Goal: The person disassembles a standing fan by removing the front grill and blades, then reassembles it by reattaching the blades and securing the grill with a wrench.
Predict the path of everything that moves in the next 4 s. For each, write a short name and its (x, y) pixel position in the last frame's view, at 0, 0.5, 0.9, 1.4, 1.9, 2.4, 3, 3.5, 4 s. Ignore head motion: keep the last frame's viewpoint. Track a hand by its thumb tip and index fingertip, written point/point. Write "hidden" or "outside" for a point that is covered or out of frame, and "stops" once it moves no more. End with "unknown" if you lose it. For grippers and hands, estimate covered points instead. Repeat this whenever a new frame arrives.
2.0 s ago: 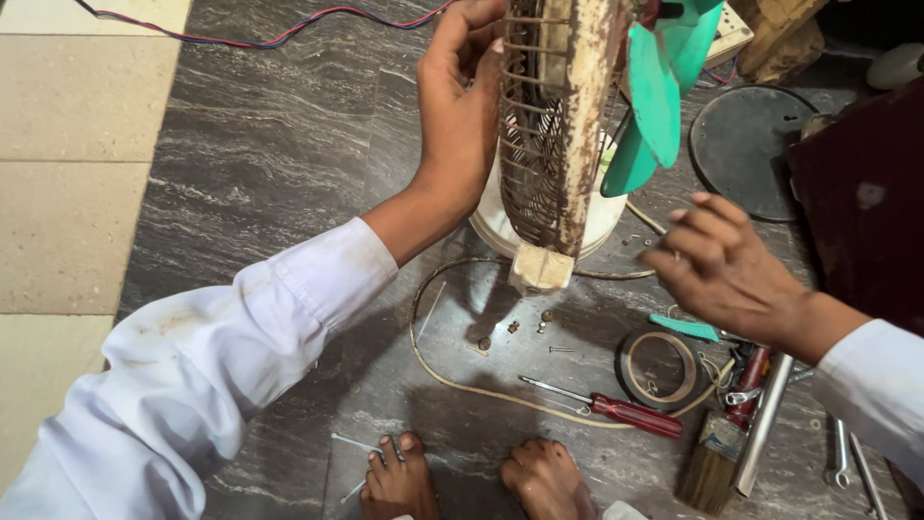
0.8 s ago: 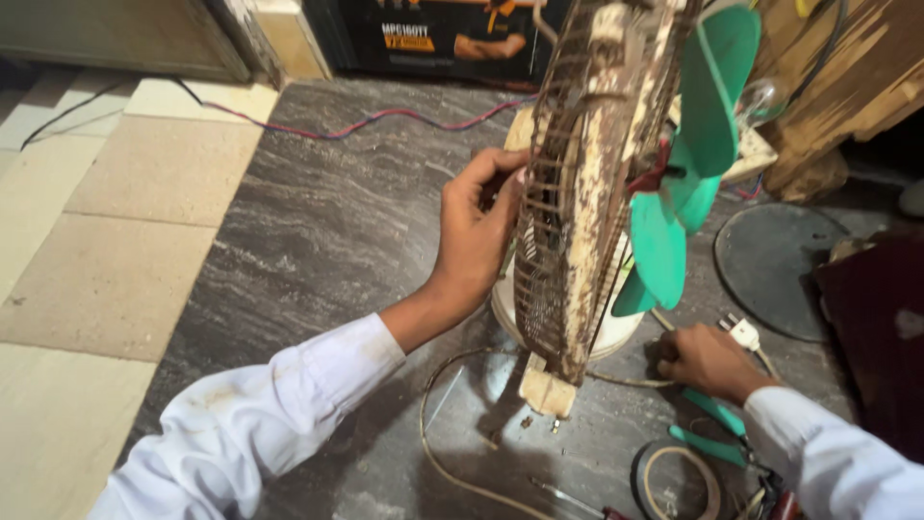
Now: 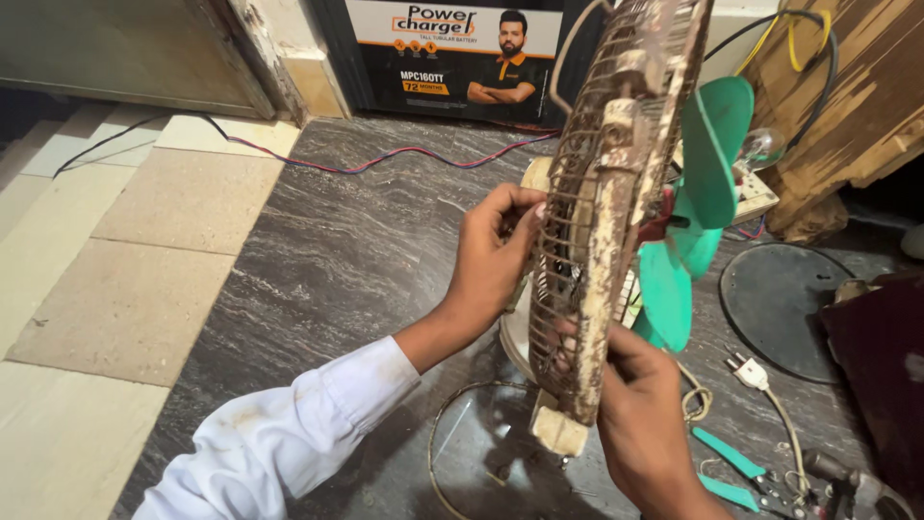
table fan with rusty wire guard: (599, 224) (607, 220) (616, 227) (617, 229) (621, 227) (616, 227) (607, 225) stops
right hand: (574, 343)/(561, 325) (563, 277)/(586, 254) (582, 240)/(599, 222) (580, 222)/(588, 211) (584, 222)/(591, 207) (575, 221)/(593, 208) (584, 223)/(596, 206) (573, 228)/(579, 214) (624, 205)/(583, 221)

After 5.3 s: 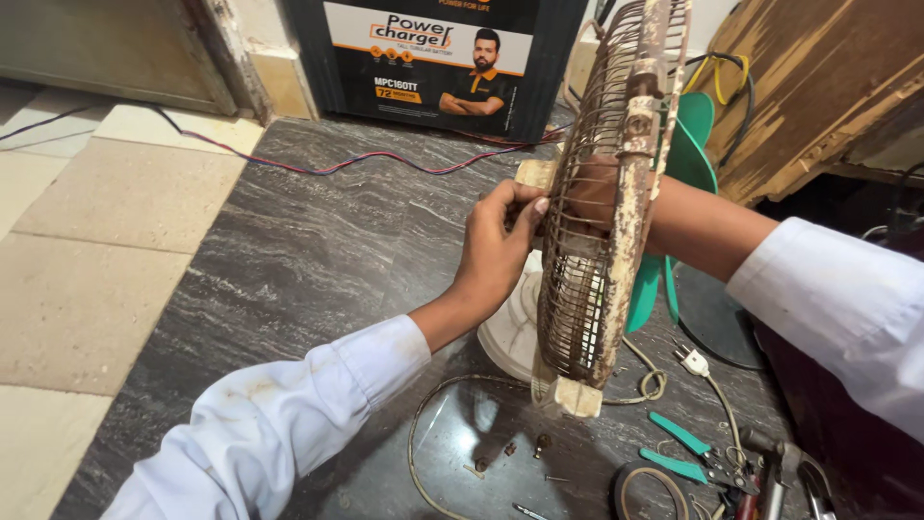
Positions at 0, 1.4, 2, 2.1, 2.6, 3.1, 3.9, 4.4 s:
green fan blades: (686, 166) (686, 166) (686, 166) (686, 166) (686, 166) (686, 166) (686, 166) (664, 217)
right hand: (584, 224)/(579, 215) (604, 169)/(579, 194) (585, 228)/(576, 206) (581, 227)/(568, 202) (579, 238)/(567, 195) (573, 226)/(565, 197) (671, 272)/(696, 246) (671, 212)/(648, 206)

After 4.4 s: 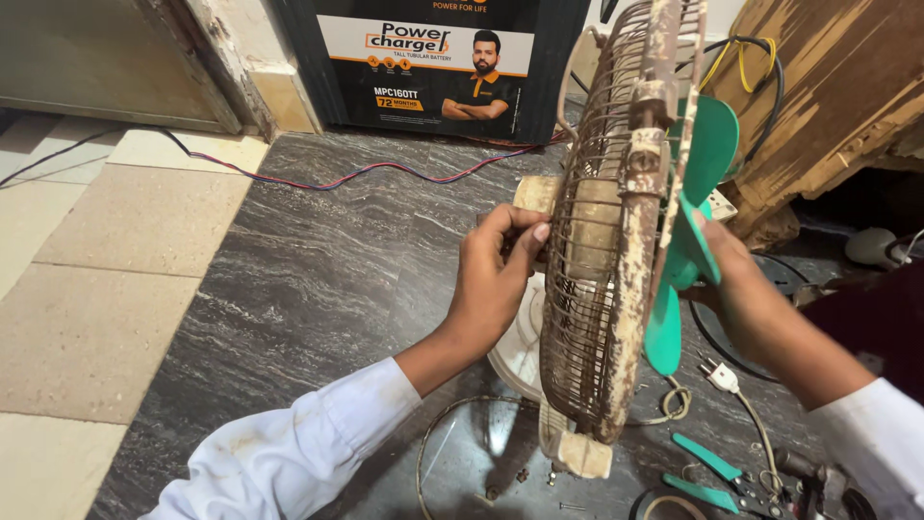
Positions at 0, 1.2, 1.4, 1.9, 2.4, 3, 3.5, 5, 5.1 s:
green fan blades: (689, 231) (687, 228) (685, 232) (677, 234) (673, 233) (672, 236) (671, 237) (692, 199) (692, 199)
left hand: (543, 227)/(548, 228) (538, 224)/(537, 230) (537, 225)/(535, 231) (534, 225)/(531, 232) (532, 230)/(532, 229) (532, 234)/(530, 223) (533, 235)/(529, 221) (536, 237)/(554, 200) (536, 237)/(553, 199)
right hand: (697, 223)/(670, 214) (707, 209)/(661, 229) (705, 205)/(656, 230) (692, 210)/(647, 216) (690, 212)/(642, 219) (689, 213)/(642, 218) (688, 214)/(636, 226) (577, 250)/(578, 223) (577, 257)/(575, 227)

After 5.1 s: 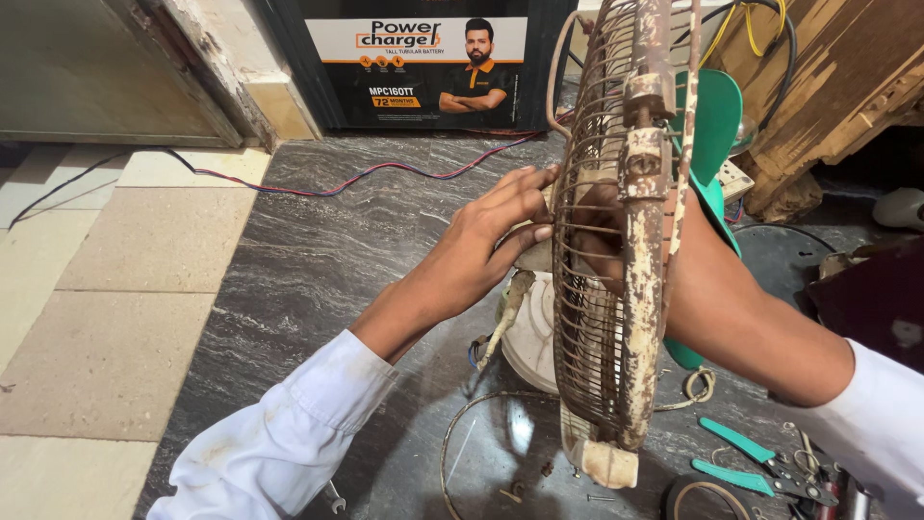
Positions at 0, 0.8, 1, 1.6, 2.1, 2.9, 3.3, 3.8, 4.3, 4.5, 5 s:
left hand: (546, 232)/(562, 191) (545, 232)/(556, 196) (544, 232)/(553, 199) (545, 232)/(549, 209) (542, 234)/(555, 201) (544, 232)/(552, 202) (543, 232)/(555, 199) (544, 232)/(547, 207) (543, 231)/(559, 189) (540, 231)/(558, 191) (543, 229)/(552, 199)
right hand: (590, 250)/(586, 219) (579, 245)/(573, 216) (585, 241)/(573, 216) (589, 254)/(578, 221) (592, 267)/(581, 220) (598, 267)/(583, 215) (581, 249)/(575, 214) (580, 249)/(575, 213) (573, 280)/(568, 220) (571, 288)/(569, 221) (576, 276)/(569, 216)

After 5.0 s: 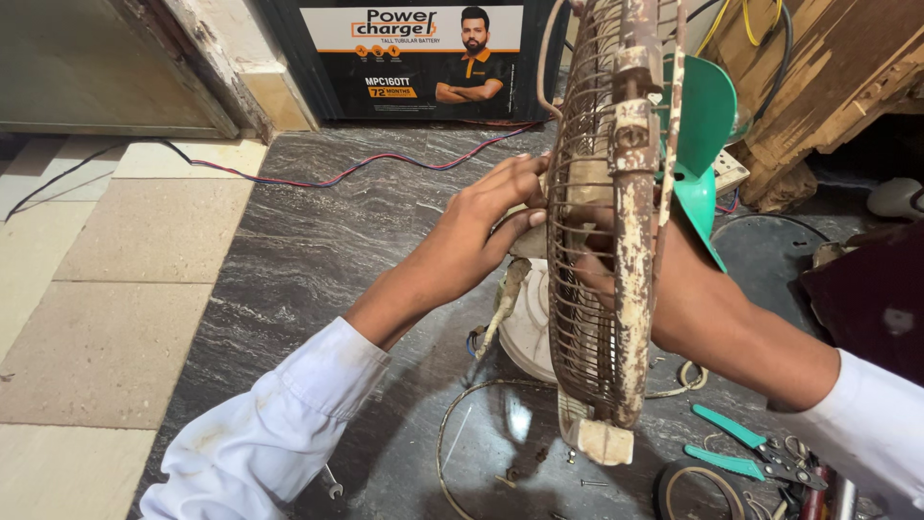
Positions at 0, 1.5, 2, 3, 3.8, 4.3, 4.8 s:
table fan with rusty wire guard: (606, 214) (613, 214) (614, 216) (615, 217) (614, 221) (616, 217) (607, 282)
left hand: (539, 217)/(549, 187) (537, 218)/(556, 181) (537, 220)/(564, 178) (538, 221)/(561, 183) (544, 218)/(536, 210) (546, 215)/(559, 183) (533, 251)/(544, 201)
right hand: (572, 263)/(565, 204) (596, 218)/(576, 213) (595, 242)/(586, 204) (598, 246)/(586, 194) (591, 258)/(570, 227) (593, 243)/(577, 214) (691, 365)/(638, 266)

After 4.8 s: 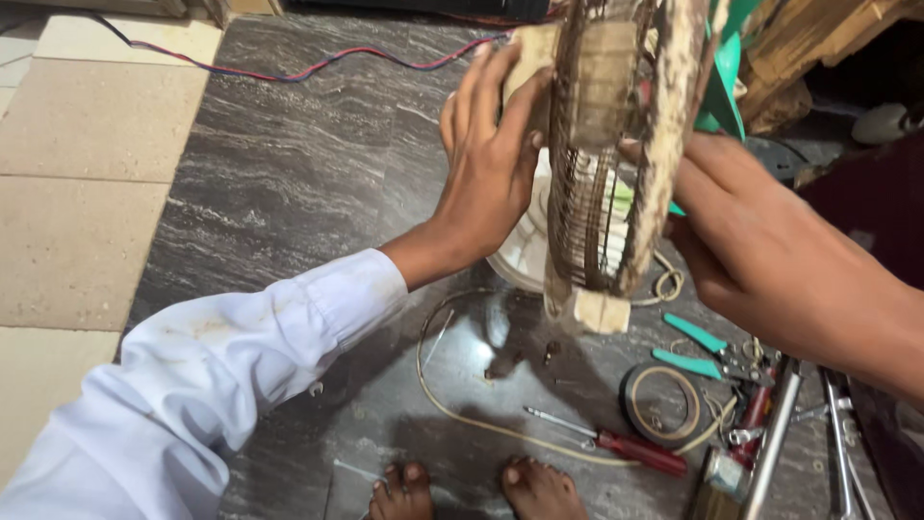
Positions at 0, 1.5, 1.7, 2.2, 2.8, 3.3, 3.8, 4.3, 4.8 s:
table fan with rusty wire guard: (614, 137) (596, 196) stops
black tape roll: (660, 402) (660, 402) (660, 402) (648, 402) (629, 398) stops
teal-handled wire stripper: (710, 355) (710, 355) (710, 355) (710, 355) (700, 355) (691, 335) (679, 341) stops
silver combination wrench: hidden (868, 446) (868, 446) (868, 446) (868, 446) (868, 446) (868, 446) (755, 408) (682, 411)
left hand: (527, 137)/(544, 75) (467, 403)/(473, 378) (473, 412)/(477, 395) (504, 451)/(530, 427) (501, 445)/(512, 428) (512, 433)/(528, 414) (524, 443)/(543, 427) (595, 450)/(609, 389) (574, 430)/(583, 418)
right hand: (679, 245)/(639, 140) (645, 472)/(649, 438) (637, 460)/(639, 451) (617, 445)/(620, 407) (702, 380)/(705, 344) (716, 377)/(728, 362) (744, 447)/(719, 419) (666, 425)/(666, 395) (804, 502)/(803, 457)

